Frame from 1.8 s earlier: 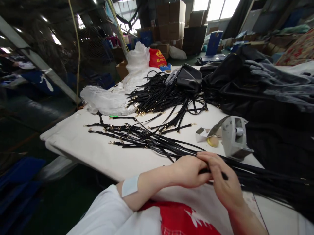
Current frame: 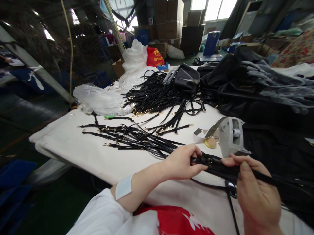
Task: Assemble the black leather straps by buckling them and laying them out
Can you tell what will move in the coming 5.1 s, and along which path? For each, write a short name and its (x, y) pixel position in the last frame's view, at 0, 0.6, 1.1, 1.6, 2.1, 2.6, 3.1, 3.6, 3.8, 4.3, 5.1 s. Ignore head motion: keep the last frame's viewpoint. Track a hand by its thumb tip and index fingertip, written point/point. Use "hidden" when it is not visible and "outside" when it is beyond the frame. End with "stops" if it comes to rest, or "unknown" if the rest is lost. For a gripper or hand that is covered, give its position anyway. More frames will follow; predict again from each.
black leather strap with gold buckle: (214, 164) (211, 166) (209, 166) (213, 165) (209, 168) (208, 170) (208, 166) (207, 171) (208, 173) (214, 175) (212, 172)
left hand: (206, 170)/(201, 161) (212, 172)/(206, 165) (210, 172)/(209, 164) (209, 170)/(207, 160) (213, 177)/(208, 166) (215, 181)/(211, 171) (214, 175)/(208, 164) (218, 183)/(209, 170) (220, 187)/(210, 172) (227, 191)/(216, 175) (227, 187)/(214, 173)
right hand: (242, 166)/(233, 159) (216, 166)/(219, 176) (215, 167)/(220, 178) (223, 164)/(227, 178) (216, 168)/(219, 178) (214, 172)/(214, 180) (212, 169)/(213, 175) (213, 173)/(216, 184) (213, 174)/(217, 187) (219, 179)/(218, 186) (218, 176)/(216, 178)

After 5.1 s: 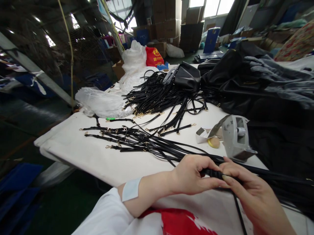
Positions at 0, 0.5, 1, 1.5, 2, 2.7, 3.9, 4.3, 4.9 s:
black leather strap with gold buckle: (217, 174) (217, 173) (218, 174) (217, 171) (217, 171) (219, 172) (221, 170) (218, 168) (213, 172)
left hand: (234, 191)/(219, 175) (226, 186)/(216, 171) (231, 188)/(219, 175) (230, 183)/(219, 171) (230, 185)/(219, 173) (217, 175)/(215, 169) (198, 143)/(195, 150) (177, 130)/(175, 137) (207, 155)/(216, 161)
right hand: (223, 178)/(221, 180) (225, 176)/(223, 176) (224, 176)/(224, 178) (225, 173)/(225, 174) (224, 175)/(224, 177) (216, 175)/(217, 170) (219, 171)/(222, 168) (223, 174)/(226, 170) (224, 171)/(215, 167)

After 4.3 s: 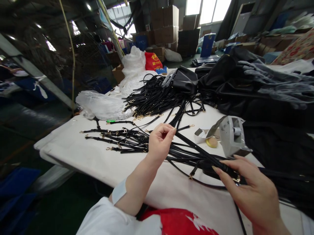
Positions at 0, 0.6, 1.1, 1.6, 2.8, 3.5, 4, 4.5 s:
black leather strap with gold buckle: (214, 164) (210, 169) (207, 173) (209, 164) (208, 165) (209, 173) (211, 170) (208, 169)
left hand: (175, 129)/(173, 137) (203, 152)/(212, 158) (203, 152)/(212, 159) (196, 165)/(195, 166) (201, 169)/(199, 159) (209, 180)/(207, 170) (210, 177)/(207, 166) (207, 176)/(205, 166)
right hand: (219, 171)/(222, 166) (220, 167)/(212, 164) (215, 180)/(210, 181) (213, 172)/(208, 157) (212, 168)/(215, 175) (211, 174)/(214, 192) (214, 173)/(218, 189) (211, 172)/(212, 188)

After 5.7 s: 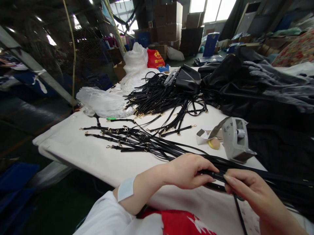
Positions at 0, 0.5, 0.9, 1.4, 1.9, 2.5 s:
black leather strap with gold buckle: (219, 177) (219, 183) (217, 171) (206, 146) (188, 143) (177, 153)
left hand: (215, 183)/(220, 177) (215, 188)/(215, 179) (189, 144)/(191, 143) (178, 147)/(176, 140) (183, 147)/(183, 149) (132, 143)/(134, 130)
right hand: (223, 177)/(231, 196) (220, 182)/(229, 196) (225, 180)/(226, 180) (213, 144)/(209, 144) (191, 148)/(194, 152) (225, 184)/(219, 158)

